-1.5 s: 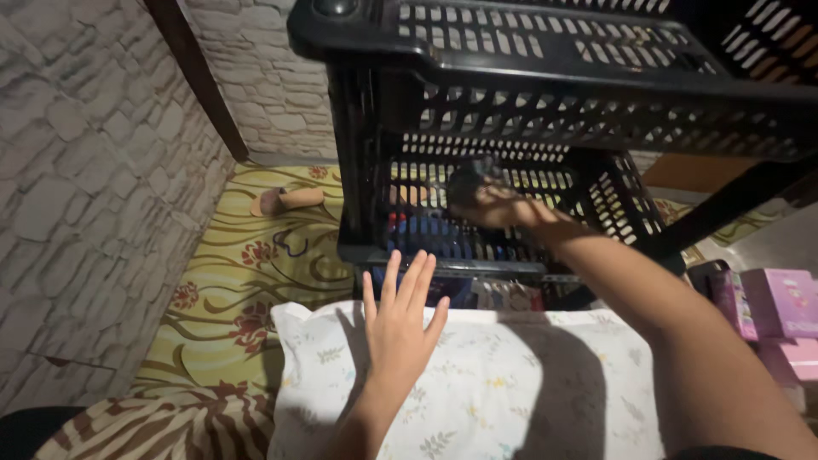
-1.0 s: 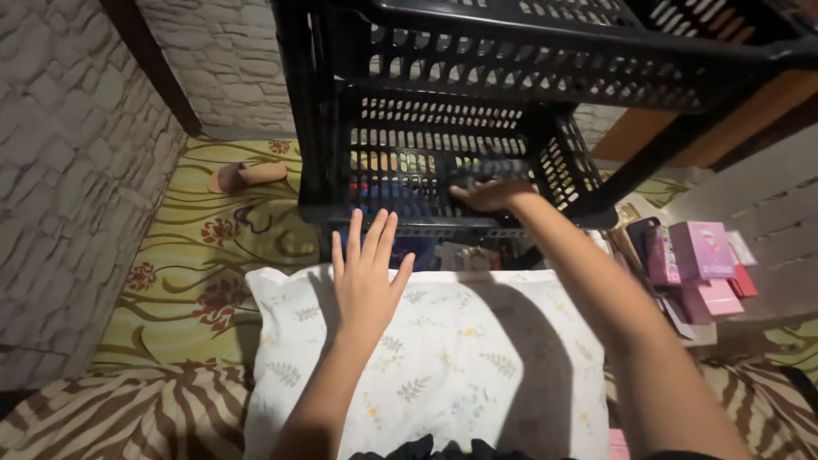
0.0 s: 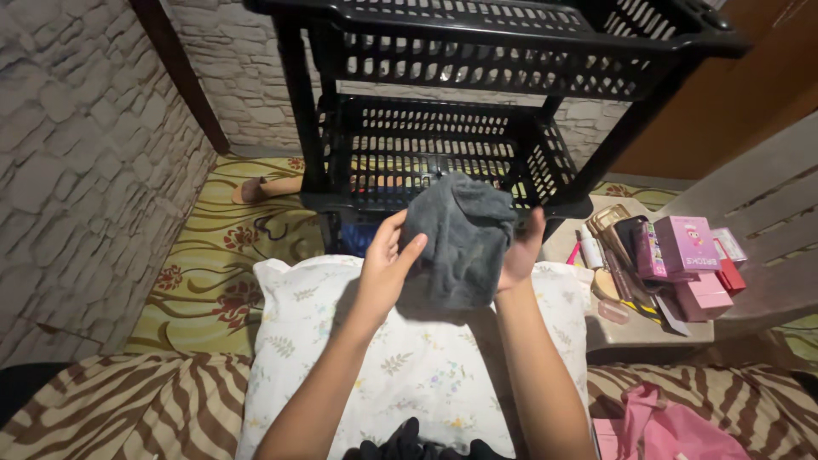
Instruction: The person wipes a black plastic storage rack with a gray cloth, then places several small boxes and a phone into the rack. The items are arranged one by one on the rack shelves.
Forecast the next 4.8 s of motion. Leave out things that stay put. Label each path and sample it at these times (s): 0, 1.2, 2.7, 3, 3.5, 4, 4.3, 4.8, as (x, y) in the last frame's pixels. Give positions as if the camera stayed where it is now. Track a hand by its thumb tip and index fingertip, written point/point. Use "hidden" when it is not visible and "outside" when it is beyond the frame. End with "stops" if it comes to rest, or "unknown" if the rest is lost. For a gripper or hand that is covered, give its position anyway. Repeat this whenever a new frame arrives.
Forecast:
gray cloth: (458, 240) (443, 196) (323, 158) (317, 100) (324, 106) (340, 157) (457, 162) (513, 39)
left hand: (423, 239)/(418, 211) (344, 198)/(345, 172) (324, 173)/(298, 156) (312, 137)/(283, 104) (322, 156)/(290, 127) (344, 196)/(311, 161) (362, 245)/(323, 189) (379, 236)/(342, 169)
right hand: (536, 217)/(478, 199) (433, 189)/(433, 171) (295, 158)/(298, 149) (291, 124)/(299, 118) (294, 129)/(300, 116) (312, 173)/(313, 157) (414, 171)/(412, 160) (440, 16)/(449, 37)

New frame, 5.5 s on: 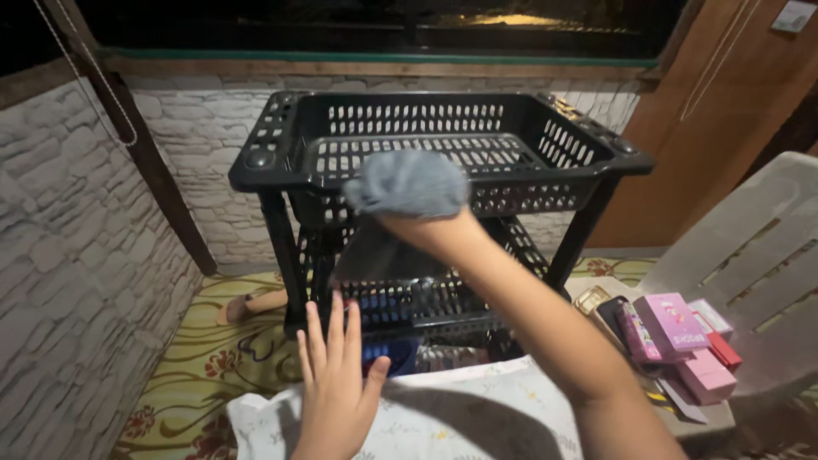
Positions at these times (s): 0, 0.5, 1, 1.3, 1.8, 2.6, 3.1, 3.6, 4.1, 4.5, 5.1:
gray cloth: (404, 198) (584, 191) (443, 241) (397, 240) (595, 220) (562, 239) (564, 200) (416, 193) (373, 188) (370, 191) (354, 234)
left hand: (386, 357)/(350, 303) (371, 356)/(332, 306) (372, 371)/(333, 317) (376, 379)/(337, 323) (409, 377)/(375, 323) (445, 432)/(413, 353) outside/(400, 381) outside/(383, 384) outside/(375, 384) outside/(371, 385) outside/(371, 391)
right hand: (358, 187)/(376, 189) (545, 176)/(549, 167) (410, 227)/(412, 212) (393, 246)/(400, 222) (560, 196)/(567, 184) (510, 236)/(532, 214) (513, 190)/(528, 174) (374, 187)/(368, 178) (346, 177)/(351, 168) (354, 180)/(355, 171) (372, 251)/(369, 246)

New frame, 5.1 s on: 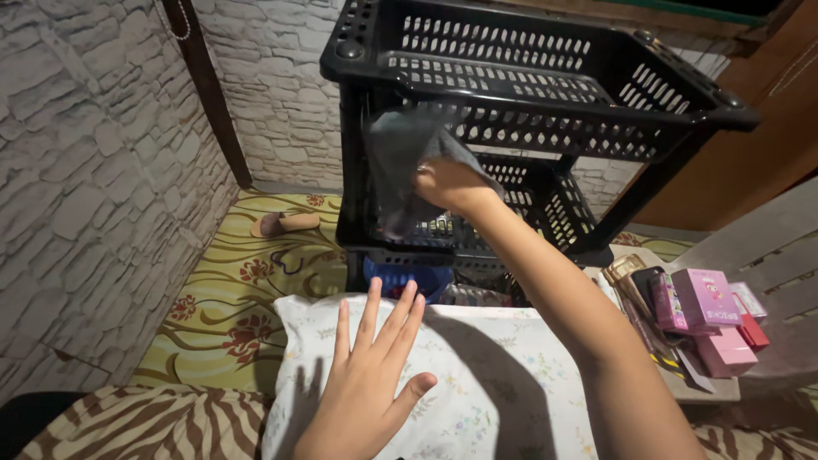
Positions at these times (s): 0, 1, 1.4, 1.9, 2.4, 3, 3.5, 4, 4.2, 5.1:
gray cloth: (406, 156) (378, 135) (433, 144) (390, 136) (373, 138) (330, 100) (323, 94) (325, 102) (312, 110) (305, 113)
left hand: (440, 377)/(418, 297) (428, 373)/(407, 304) (420, 370)/(397, 303) (423, 369)/(402, 304) (423, 369)/(396, 303) (414, 363)/(385, 299) (406, 357)/(381, 297) (409, 353)/(385, 293) (409, 353)/(387, 294) (390, 365)/(365, 305)
right hand: (422, 176)/(419, 170) (412, 144)/(394, 122) (451, 144)/(447, 120) (406, 126)/(394, 108) (386, 150)/(371, 115) (362, 115)/(356, 86) (351, 80)/(332, 52) (351, 120)/(352, 82) (347, 103)/(344, 79) (308, 66)/(322, 58)

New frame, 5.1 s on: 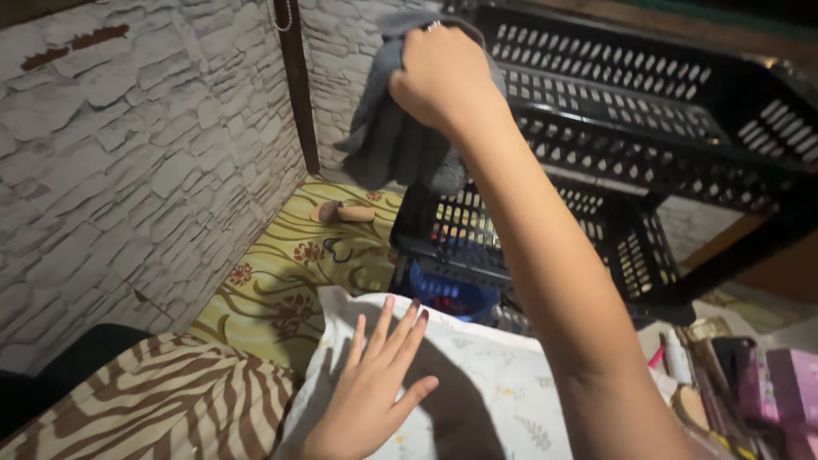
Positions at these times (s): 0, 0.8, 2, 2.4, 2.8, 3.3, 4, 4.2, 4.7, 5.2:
gray cloth: (396, 121) (515, 139) outside outside outside outside outside outside (730, 177) (694, 169)
left hand: (434, 383)/(419, 317) (449, 400)/(433, 327) (501, 422)/(493, 344) (503, 424)/(497, 349) (507, 435)/(498, 359) (504, 432)/(495, 354) (496, 431)/(485, 354) (497, 426)/(486, 350) (509, 439)/(501, 360) (484, 426)/(473, 349)
right hand: (409, 77)/(423, 71) (545, 170)/(555, 152) outside outside outside outside outside outside (713, 187)/(724, 165) (658, 197)/(681, 145)

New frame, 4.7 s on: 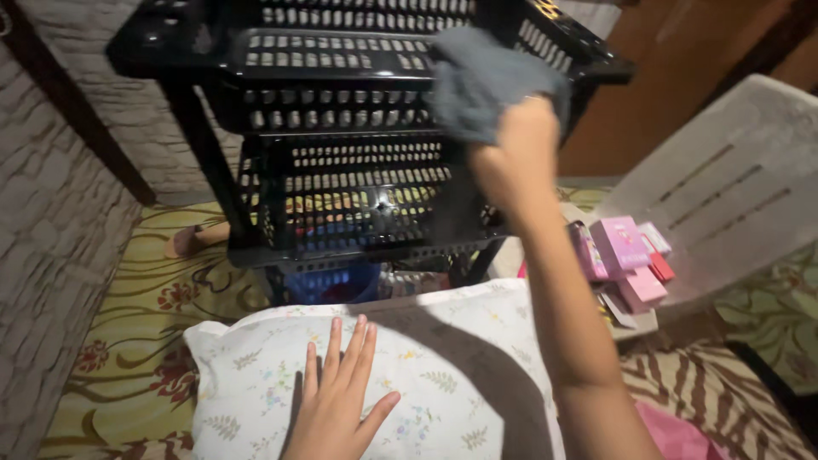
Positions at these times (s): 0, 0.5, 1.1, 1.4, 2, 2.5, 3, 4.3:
gray cloth: (483, 96) (447, 97) (443, 105) (349, 85) (322, 56) (237, 70) (204, 93) (199, 37)
left hand: (397, 397)/(368, 330) (374, 397)/(340, 331) (369, 337)/(334, 250) (357, 200)/(323, 113) (350, 183)/(315, 116) (305, 311)/(258, 218) (285, 351)/(242, 246) (213, 344)/(161, 244)
right hand: (473, 109)/(477, 86) (429, 132)/(429, 77) (426, 155)/(428, 79) (340, 188)/(330, 86) (318, 133)/(303, 75) (219, 124)/(198, 61) outside/(197, 32) outside

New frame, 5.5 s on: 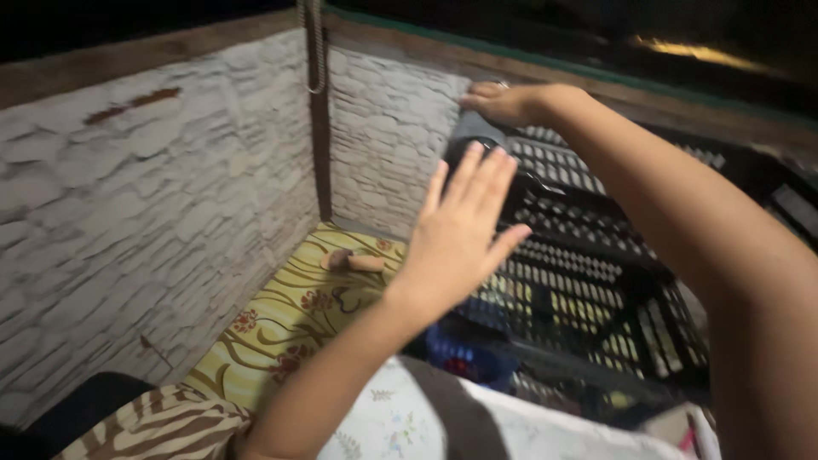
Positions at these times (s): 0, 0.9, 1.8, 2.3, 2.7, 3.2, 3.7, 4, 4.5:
gray cloth: (473, 125) (468, 117) (484, 114) (502, 138) (636, 199) (514, 159) (552, 172) (562, 177) (571, 168)
left hand: (528, 229)/(509, 159) (534, 236)/(512, 157) (539, 233)/(513, 158) (535, 234)/(512, 159) (532, 231)/(506, 158) (528, 235)/(498, 157) (538, 250)/(502, 157) stops
right hand: (474, 109)/(458, 99) (468, 118)/(459, 117) (494, 112)/(507, 126) (564, 169)/(564, 163) (609, 201)/(573, 180) (549, 189)/(521, 168) (518, 163)/(521, 156) (511, 159)/(504, 152) (535, 174)/(551, 156)

